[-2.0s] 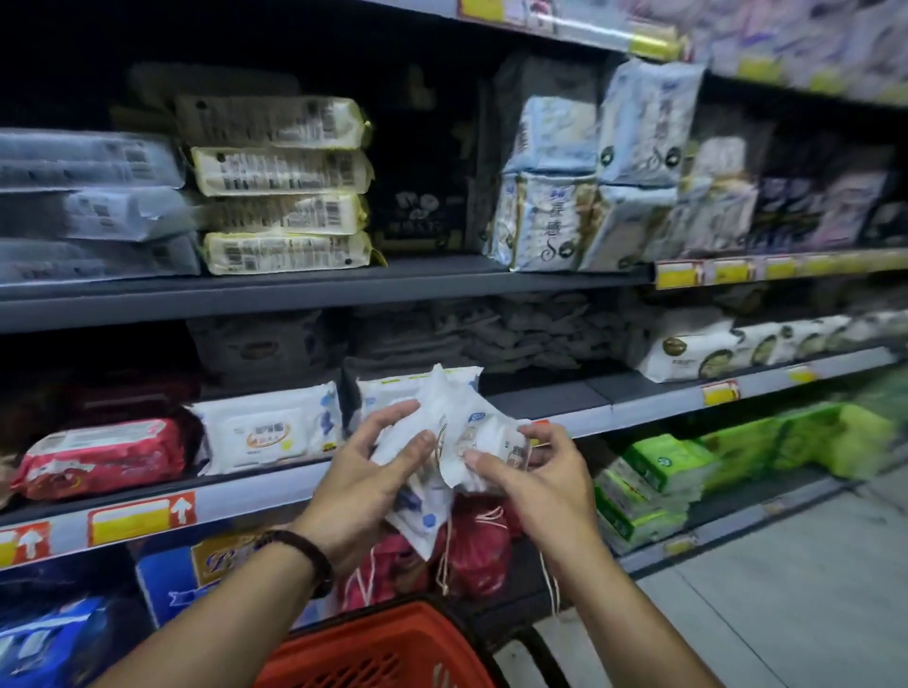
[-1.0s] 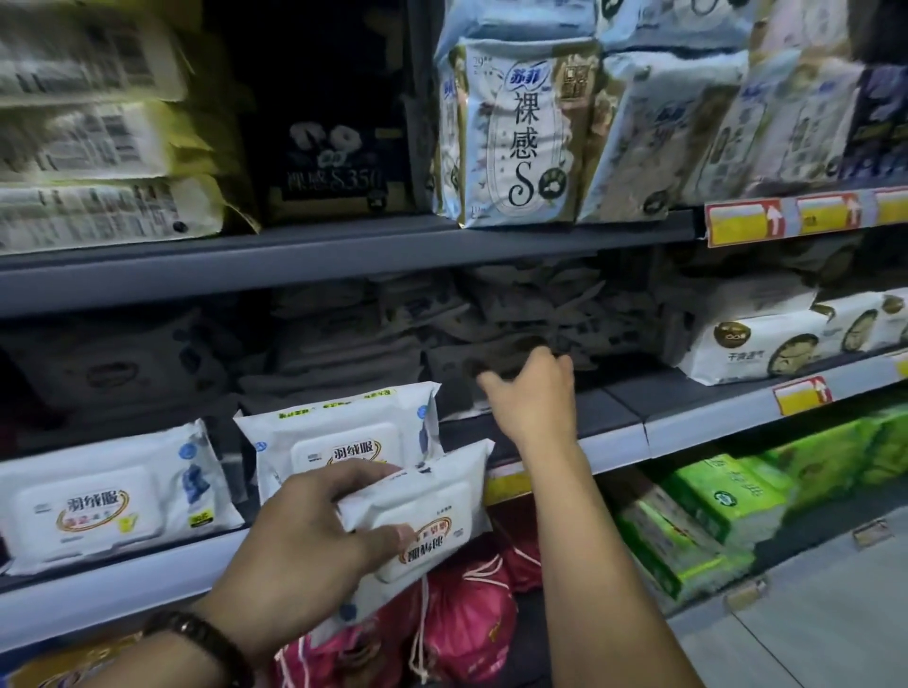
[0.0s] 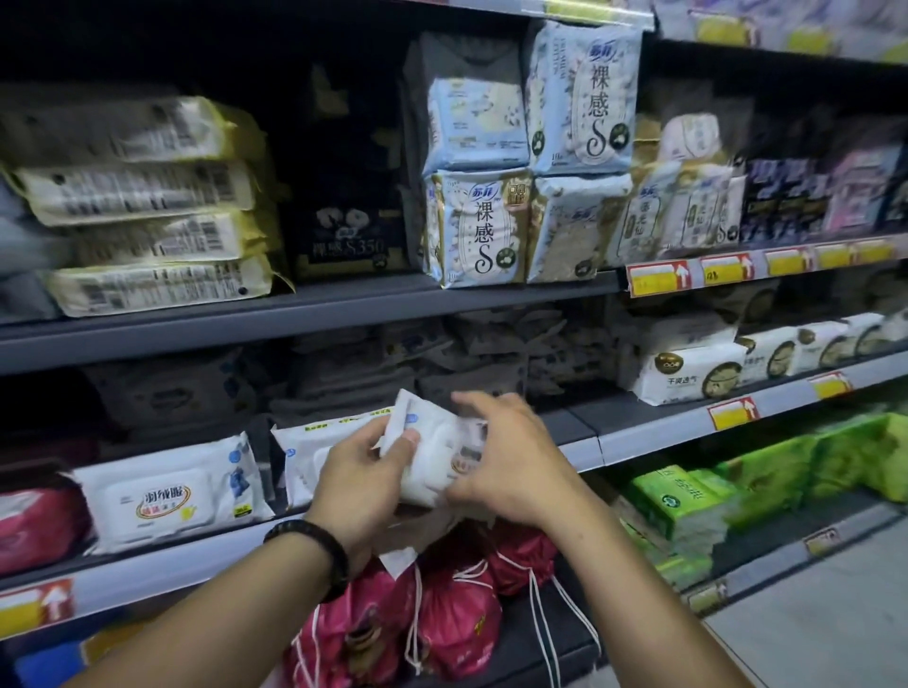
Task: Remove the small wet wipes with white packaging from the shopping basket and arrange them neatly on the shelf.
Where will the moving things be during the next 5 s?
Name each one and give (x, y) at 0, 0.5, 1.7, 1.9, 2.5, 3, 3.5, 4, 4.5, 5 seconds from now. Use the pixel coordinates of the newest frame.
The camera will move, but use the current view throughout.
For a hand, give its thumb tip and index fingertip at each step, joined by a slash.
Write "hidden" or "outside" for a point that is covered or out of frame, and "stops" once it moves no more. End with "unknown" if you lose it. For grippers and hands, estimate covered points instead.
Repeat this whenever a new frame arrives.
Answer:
small white wet wipes pack: (433, 451) (469, 403) (479, 406) (484, 411) stops
small white wet wipes pack: hidden hidden hidden hidden outside outside outside outside (99, 677) (105, 664)
left hand: (414, 429)/(426, 425) (429, 389)/(450, 395) (472, 487)/(471, 445) (355, 675)/(368, 675) outside outside outside outside (33, 673)/(82, 638) (41, 649)/(74, 610)
right hand: (434, 501)/(449, 404) (457, 423)/(506, 398) (481, 435)/(499, 415) (385, 552)/(420, 569) outside outside outside outside outside/(118, 685) outside/(200, 556)

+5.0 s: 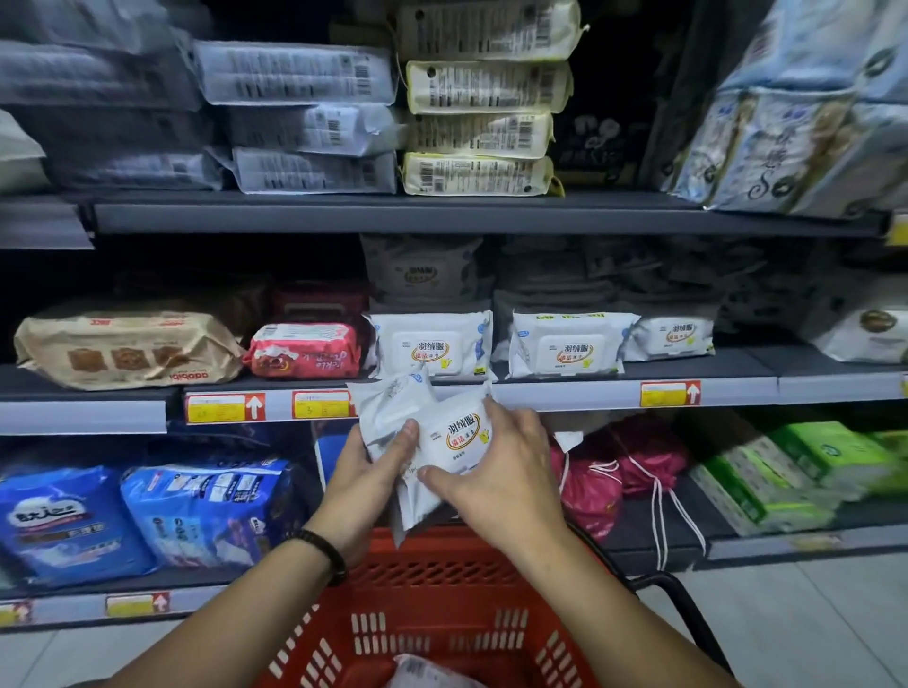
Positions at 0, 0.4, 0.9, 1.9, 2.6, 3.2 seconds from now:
small white wet wipes pack: (454, 440) (542, 415) (737, 313) (700, 336) (713, 312) (672, 329)
small white wet wipes pack: (386, 414) (496, 411) (660, 381) (699, 392) (849, 323) (844, 343)
left hand: (410, 422)/(408, 406) (490, 373)/(494, 380) (612, 358)/(612, 359) (635, 387)/(630, 384) (780, 348)/(762, 324) (699, 402)/(711, 374)
right hand: (419, 466)/(487, 391) (513, 432)/(576, 388) (710, 321)/(786, 312) (667, 346)/(735, 338) (769, 329)/(777, 337) (771, 354)/(857, 342)

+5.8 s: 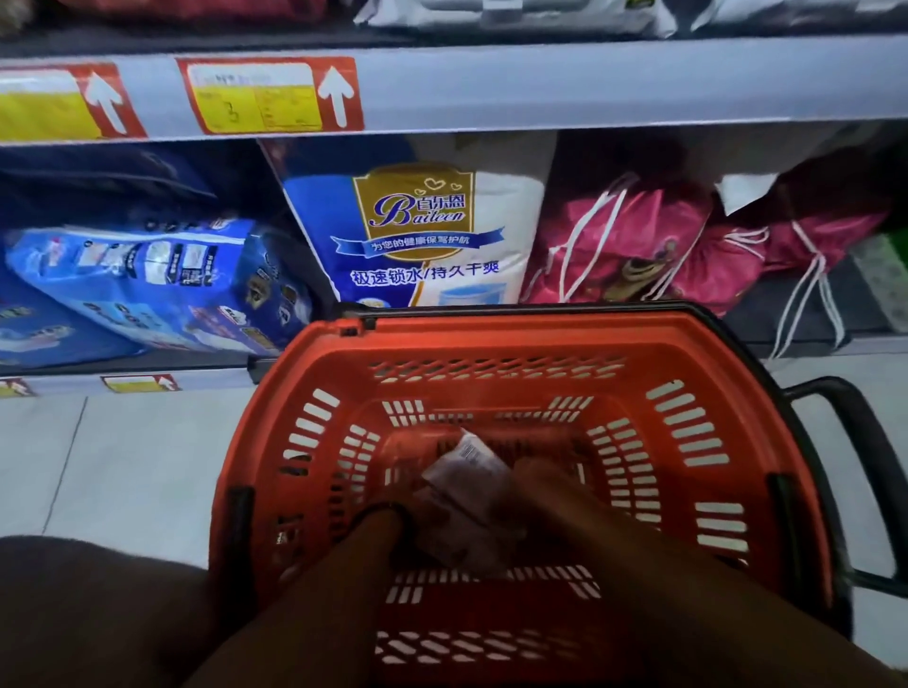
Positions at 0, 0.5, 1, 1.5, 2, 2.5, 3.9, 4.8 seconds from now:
small white wet wipes pack: (471, 475) (528, 456) (667, 318) (623, 165) (552, 182) (669, 230) (600, 108) outside
small white wet wipes pack: hidden (462, 522) (490, 444) (524, 320) (285, 69) (681, 109) outside hidden
right hand: (491, 503)/(522, 460) (529, 472)/(538, 445) (714, 348)/(668, 328) (721, 285)/(767, 176) (640, 287)/(687, 125) (614, 265)/(745, 121) (513, 226)/(744, 34) outside

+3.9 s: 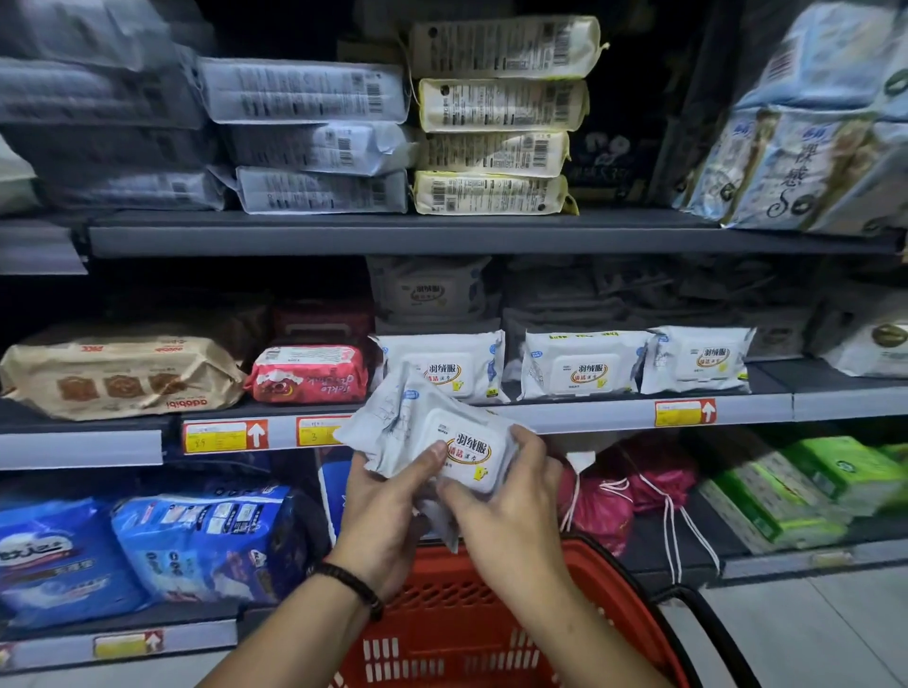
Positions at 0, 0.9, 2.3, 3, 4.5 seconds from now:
small white wet wipes pack: (465, 447) (753, 403) (838, 352) hidden hidden
small white wet wipes pack: (386, 426) (649, 394) (751, 358) (793, 346) (794, 357)
left hand: (455, 446)/(424, 426) (678, 383)/(669, 386) (772, 353)/(770, 347) (807, 354)/(810, 319) (703, 438)/(711, 368)
right hand: (438, 488)/(506, 425) (740, 406)/(777, 411) (880, 338)/(882, 363) (836, 350)/(881, 326) (763, 362)/(762, 342)

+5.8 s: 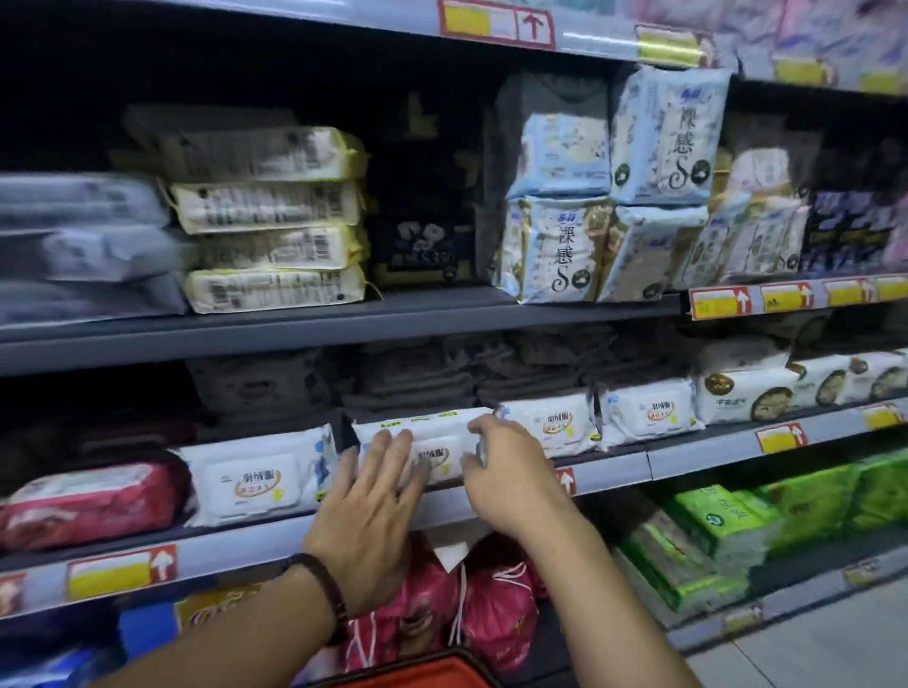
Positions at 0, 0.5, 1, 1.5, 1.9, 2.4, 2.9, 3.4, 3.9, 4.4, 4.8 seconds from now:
white wet wipes pack with lid: (258, 475) (258, 475) (271, 473) (278, 473) (271, 469) stops
pink wet wipes pack: (92, 505) (92, 505) (92, 505) (92, 505) (92, 505) (92, 505) (81, 506) (63, 505) outside (44, 465) (61, 502)
left hand: (392, 580)/(401, 486) (397, 534)/(417, 437) (337, 553)/(355, 459) (229, 597)/(224, 488) (252, 560)/(231, 467) (54, 545)/(13, 542) (39, 571)/(21, 536) (1, 561)/outside outside/(18, 500) outside (27, 549)/(6, 498)
right hand: (465, 455)/(469, 427) (422, 494)/(439, 419) (380, 498)/(398, 442) (247, 554)/(263, 470) (255, 551)/(270, 471) (133, 588)/(170, 527) (104, 550)/(97, 538) (87, 528)/(96, 496) outside (50, 500)/(65, 421) (94, 530)/(111, 456)

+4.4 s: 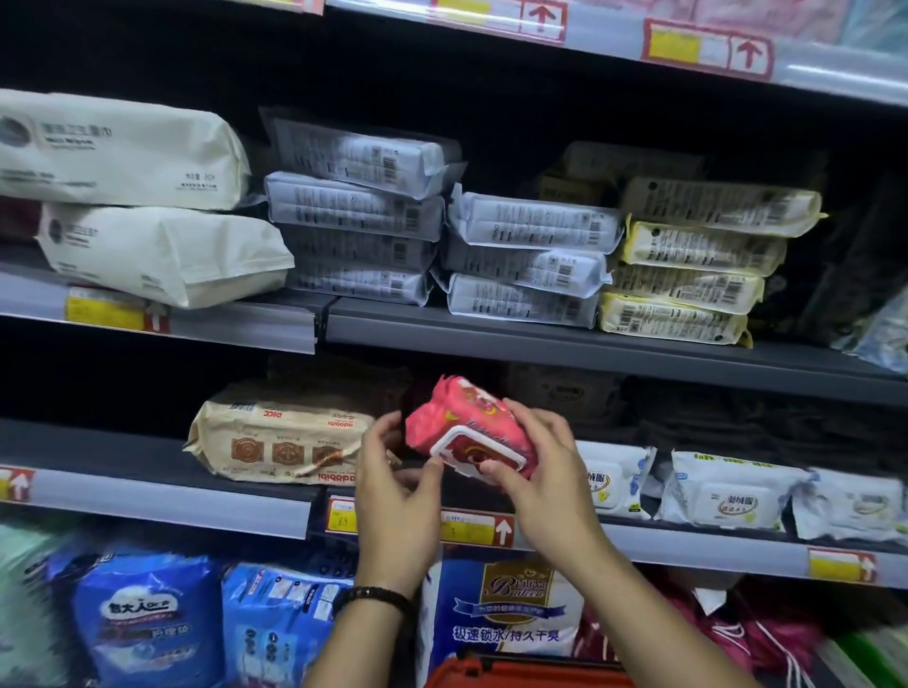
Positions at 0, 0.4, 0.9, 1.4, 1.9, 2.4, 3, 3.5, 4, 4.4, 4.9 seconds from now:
pink wet wipes pack: (471, 430) (459, 460) stops
beige adobibi wet wipes pack: (281, 443) (281, 443) (281, 443) (306, 444) (316, 443) (294, 450) (299, 436) (321, 491) (388, 495) (349, 457) (314, 422)
left hand: (437, 457)/(411, 419) (443, 492)/(423, 446) (453, 507)/(420, 452) (257, 468)/(224, 450) (247, 484)/(233, 450) (226, 472)/(196, 413) (234, 452)/(178, 407) (222, 459)/(177, 423) (214, 480)/(268, 490) (250, 487)/(259, 480) (206, 455)/(179, 402)
right hand: (487, 462)/(502, 400) (486, 491)/(505, 433) (467, 509)/(495, 438) (361, 494)/(380, 451) (362, 453)/(359, 452) (302, 461)/(322, 420) (265, 493)/(304, 472) (300, 579)/(356, 470) (331, 510)/(397, 461) (351, 462)/(418, 428) (339, 465)/(366, 417)

